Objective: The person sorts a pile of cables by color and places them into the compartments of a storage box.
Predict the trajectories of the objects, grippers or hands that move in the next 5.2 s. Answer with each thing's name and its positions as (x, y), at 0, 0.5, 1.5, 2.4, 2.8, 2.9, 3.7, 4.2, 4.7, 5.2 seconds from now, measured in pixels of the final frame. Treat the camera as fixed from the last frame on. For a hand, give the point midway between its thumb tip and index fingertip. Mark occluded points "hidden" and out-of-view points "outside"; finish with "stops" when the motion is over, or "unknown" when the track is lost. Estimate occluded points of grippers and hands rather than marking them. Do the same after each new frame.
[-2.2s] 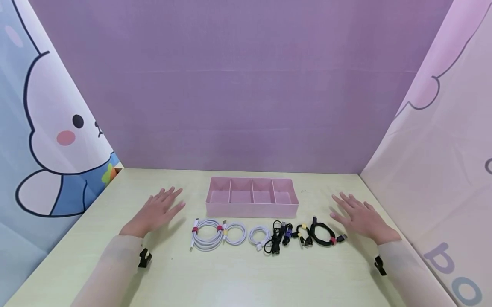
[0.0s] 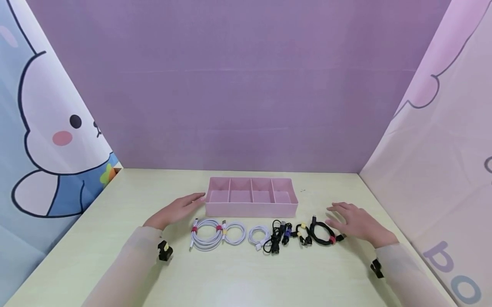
coiled black cable with red tie: (323, 233) (323, 233) (323, 233) (323, 233) (324, 233) (325, 233) (324, 231) (324, 228) (321, 224) (319, 220)
right hand: (327, 216) (324, 219) (320, 224) (320, 226) (321, 226) (322, 226) (323, 221) (323, 219) (323, 215) (322, 212)

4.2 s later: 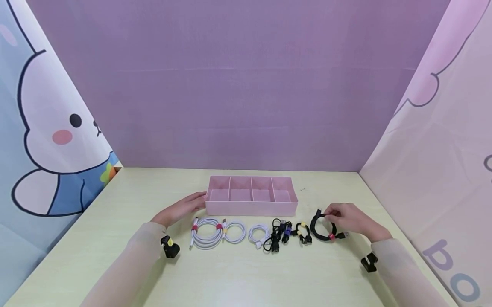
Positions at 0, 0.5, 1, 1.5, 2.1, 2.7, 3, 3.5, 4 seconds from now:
coiled black cable with red tie: (324, 227) (321, 223) (319, 219) (315, 215) (309, 209) (304, 203) (303, 200) (299, 196) (297, 193)
right hand: (323, 218) (322, 214) (321, 210) (318, 207) (314, 202) (309, 195) (308, 193) (304, 190) (302, 185)

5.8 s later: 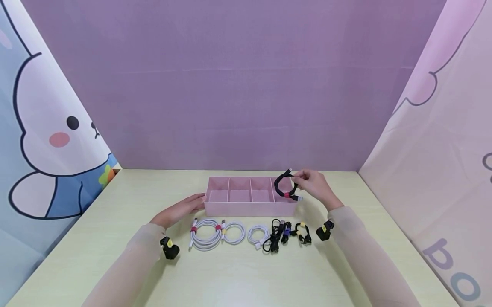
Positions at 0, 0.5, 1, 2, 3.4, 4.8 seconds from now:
right hand: (291, 179) (291, 179) (290, 179) (292, 184) (300, 196) (303, 218)

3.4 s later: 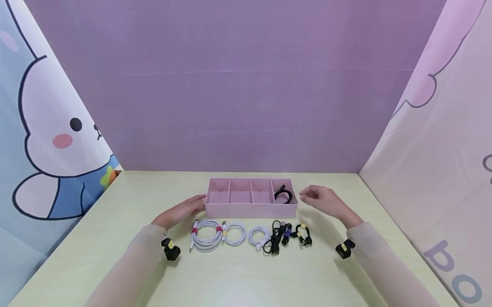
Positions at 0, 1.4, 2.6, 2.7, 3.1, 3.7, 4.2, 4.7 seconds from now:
small black cable with yellow ties: (304, 235) (304, 235) (304, 234) (304, 234) (304, 234) (305, 231) (305, 227) (304, 222)
right hand: (300, 197) (303, 220) (306, 231) (306, 231) (306, 231) (304, 226) (305, 221) (304, 215)

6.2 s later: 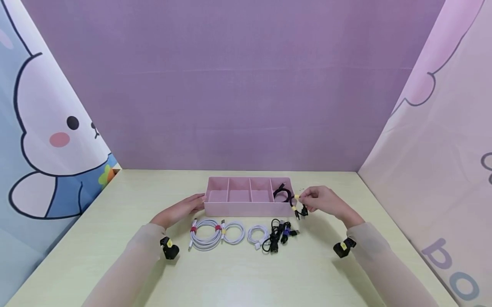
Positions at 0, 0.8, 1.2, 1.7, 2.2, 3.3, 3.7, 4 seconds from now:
small black cable with yellow ties: (298, 206) (294, 198) (292, 194) (290, 190) (288, 189) (282, 191) stops
right hand: (299, 201) (295, 192) (292, 188) (291, 184) (289, 183) stops

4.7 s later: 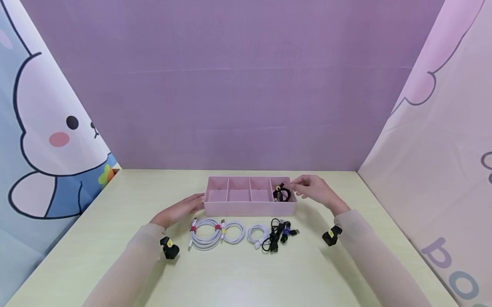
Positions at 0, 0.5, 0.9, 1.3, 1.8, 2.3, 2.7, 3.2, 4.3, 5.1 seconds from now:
right hand: (290, 186) (290, 192) (291, 198) (291, 203) (292, 210) (291, 218) (291, 226) (287, 229) (293, 231) (291, 228)

